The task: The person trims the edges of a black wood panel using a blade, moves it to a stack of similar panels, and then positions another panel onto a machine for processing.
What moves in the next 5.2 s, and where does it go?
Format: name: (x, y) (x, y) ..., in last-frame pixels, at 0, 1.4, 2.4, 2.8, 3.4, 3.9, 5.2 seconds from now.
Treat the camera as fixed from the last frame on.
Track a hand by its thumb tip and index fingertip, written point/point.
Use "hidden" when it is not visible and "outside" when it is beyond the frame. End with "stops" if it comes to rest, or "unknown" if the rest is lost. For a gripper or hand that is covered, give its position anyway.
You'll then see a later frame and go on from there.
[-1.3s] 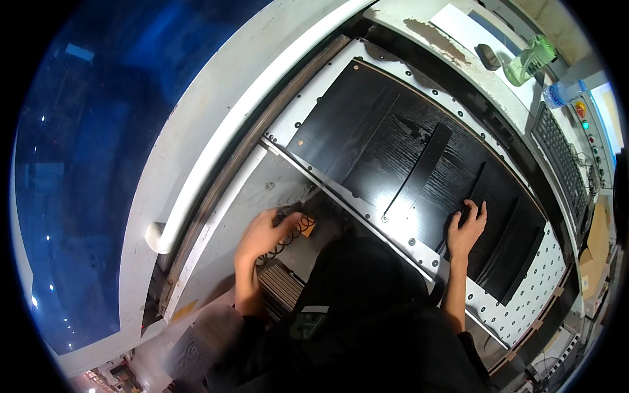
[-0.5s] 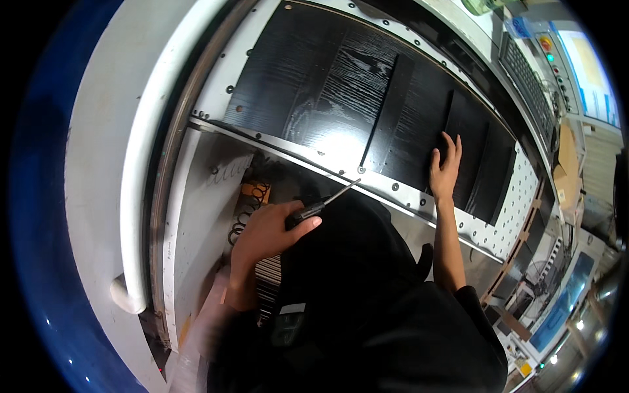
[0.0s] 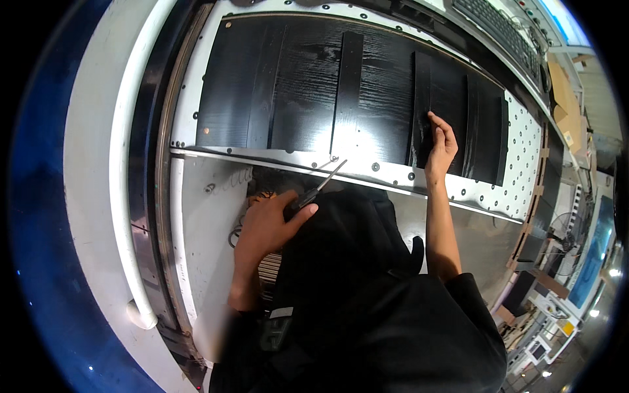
black air blow gun with coiled hose: (305, 198) (508, 176) (417, 130) (287, 142) (88, 251) (105, 226) hidden
left hand: (315, 208)/(294, 203) (485, 179)/(463, 173) (366, 139)/(344, 160) (260, 150)/(253, 174) (89, 222)/(100, 216) (95, 195)/(92, 213) (260, 94)/(232, 88)
right hand: (438, 127)/(432, 117) (505, 172)/(499, 166) (474, 126)/(469, 123) (414, 227)/(424, 187) (518, 375)/(476, 317) (564, 318)/(537, 280) (479, 147)/(494, 150)

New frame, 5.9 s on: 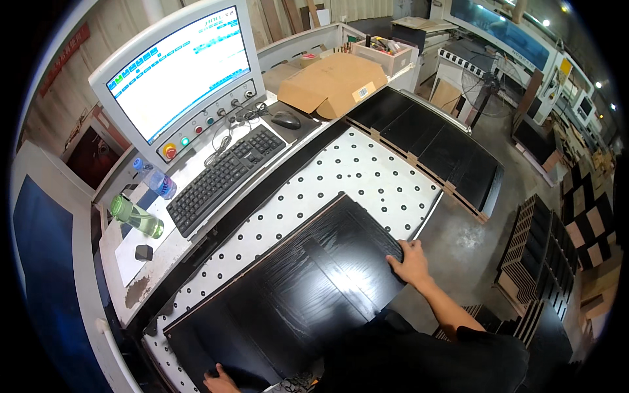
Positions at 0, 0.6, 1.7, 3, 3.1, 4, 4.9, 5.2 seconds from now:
black wood panel with battens: (295, 300) (341, 250) (443, 187) (433, 150) (428, 144) (410, 118) stops
left hand: (220, 362)/(212, 373) (256, 335)/(241, 348) (395, 143)/(383, 135) (408, 206)/(395, 195) (407, 205)/(393, 194) (341, 370)/(330, 370) (394, 377)/(388, 382) (430, 383)/(422, 391)
right hand: (388, 258)/(400, 241) (452, 209)/(455, 200) (526, 236)/(526, 237) (488, 194)/(489, 193) (486, 191)/(489, 191) (351, 284)/(341, 274) (289, 330)/(281, 331) (284, 331)/(275, 330)

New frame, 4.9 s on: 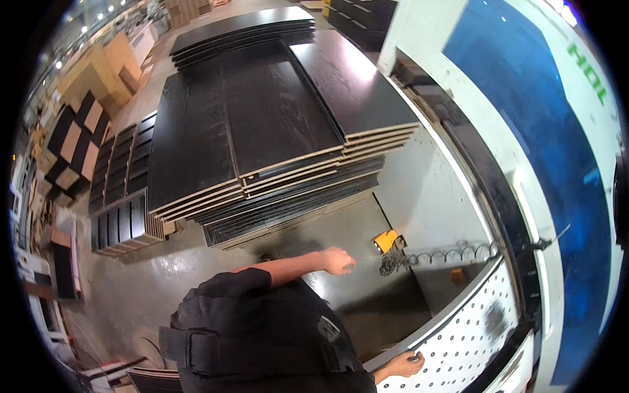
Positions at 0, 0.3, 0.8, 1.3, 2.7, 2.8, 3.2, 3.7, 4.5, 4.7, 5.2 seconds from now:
black wood panel with battens: (349, 81) (349, 81) (349, 81) (355, 87) (345, 90) (343, 87) (347, 87) (344, 85) (338, 81) (336, 81) (269, 87)
left hand: (348, 272)/(353, 265) (327, 253)/(335, 245) (289, 212)/(296, 207) (343, 149)/(345, 136) (349, 153)/(346, 138) (350, 154)/(347, 138) (355, 155)/(354, 138) (350, 161)/(336, 136) (323, 185)/(312, 152) (318, 185)/(310, 152) (191, 86)/(222, 67)
right hand: (415, 355)/(420, 354) (418, 352)/(424, 353) (357, 270)/(361, 267) (397, 155)/(398, 152) (410, 125)/(416, 130) (407, 122)/(414, 128) (404, 117)/(409, 123) (405, 110)/(410, 112) (391, 93)/(400, 94) (378, 81)/(388, 83) (282, 140)/(287, 112)

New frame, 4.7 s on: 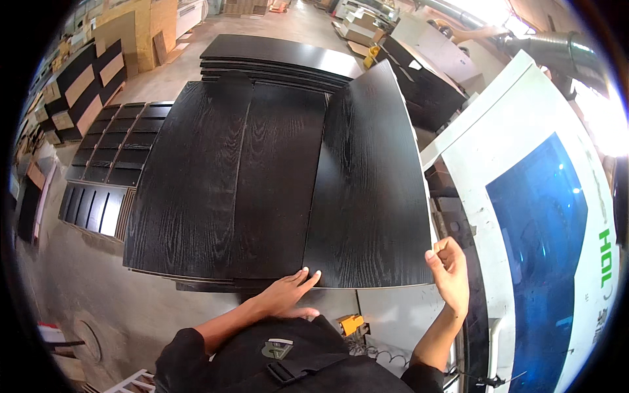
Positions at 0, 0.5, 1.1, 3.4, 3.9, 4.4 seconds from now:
black wood panel with battens: (369, 182) (303, 164) (277, 191) (302, 288) (309, 305) (294, 296)
left hand: (317, 314)/(317, 272) (196, 177)/(247, 149) (184, 231)/(211, 224) unknown
right hand: (428, 252)/(437, 257) (298, 282)/(311, 239) (284, 300)/(284, 275) (330, 375)/(324, 367) (327, 370)/(312, 371) (329, 372)/(317, 370)

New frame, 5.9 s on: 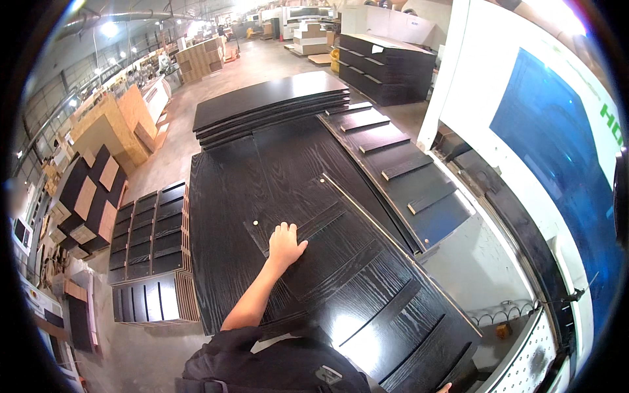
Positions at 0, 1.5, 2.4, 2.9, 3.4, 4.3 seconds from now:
black wood panel with battens: (359, 290) outside (524, 383) (527, 392) stops
left hand: (306, 243)/(295, 230) (475, 382)/(481, 370) (513, 369)/(527, 354) (509, 367)/(520, 344) (524, 358)/(534, 337) (530, 348)/(539, 329)

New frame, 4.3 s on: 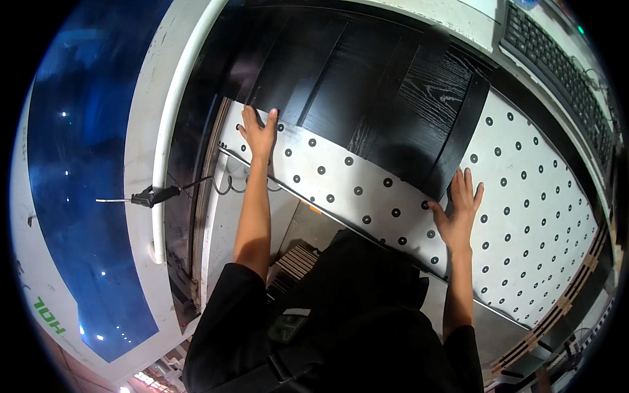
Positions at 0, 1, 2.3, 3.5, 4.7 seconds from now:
black wood panel with battens: (354, 88) (373, 92) (343, 84) (285, 84) hidden
left hand: (278, 113)/(247, 106) (267, 123)/(242, 110) (285, 114)/(250, 105) (397, 225)/(388, 199) (520, 385)/(526, 384)
right hand: (432, 203)/(455, 173) (431, 207)/(450, 179) (432, 198)/(456, 171) (420, 309)/(425, 301) (502, 375)/(499, 356)

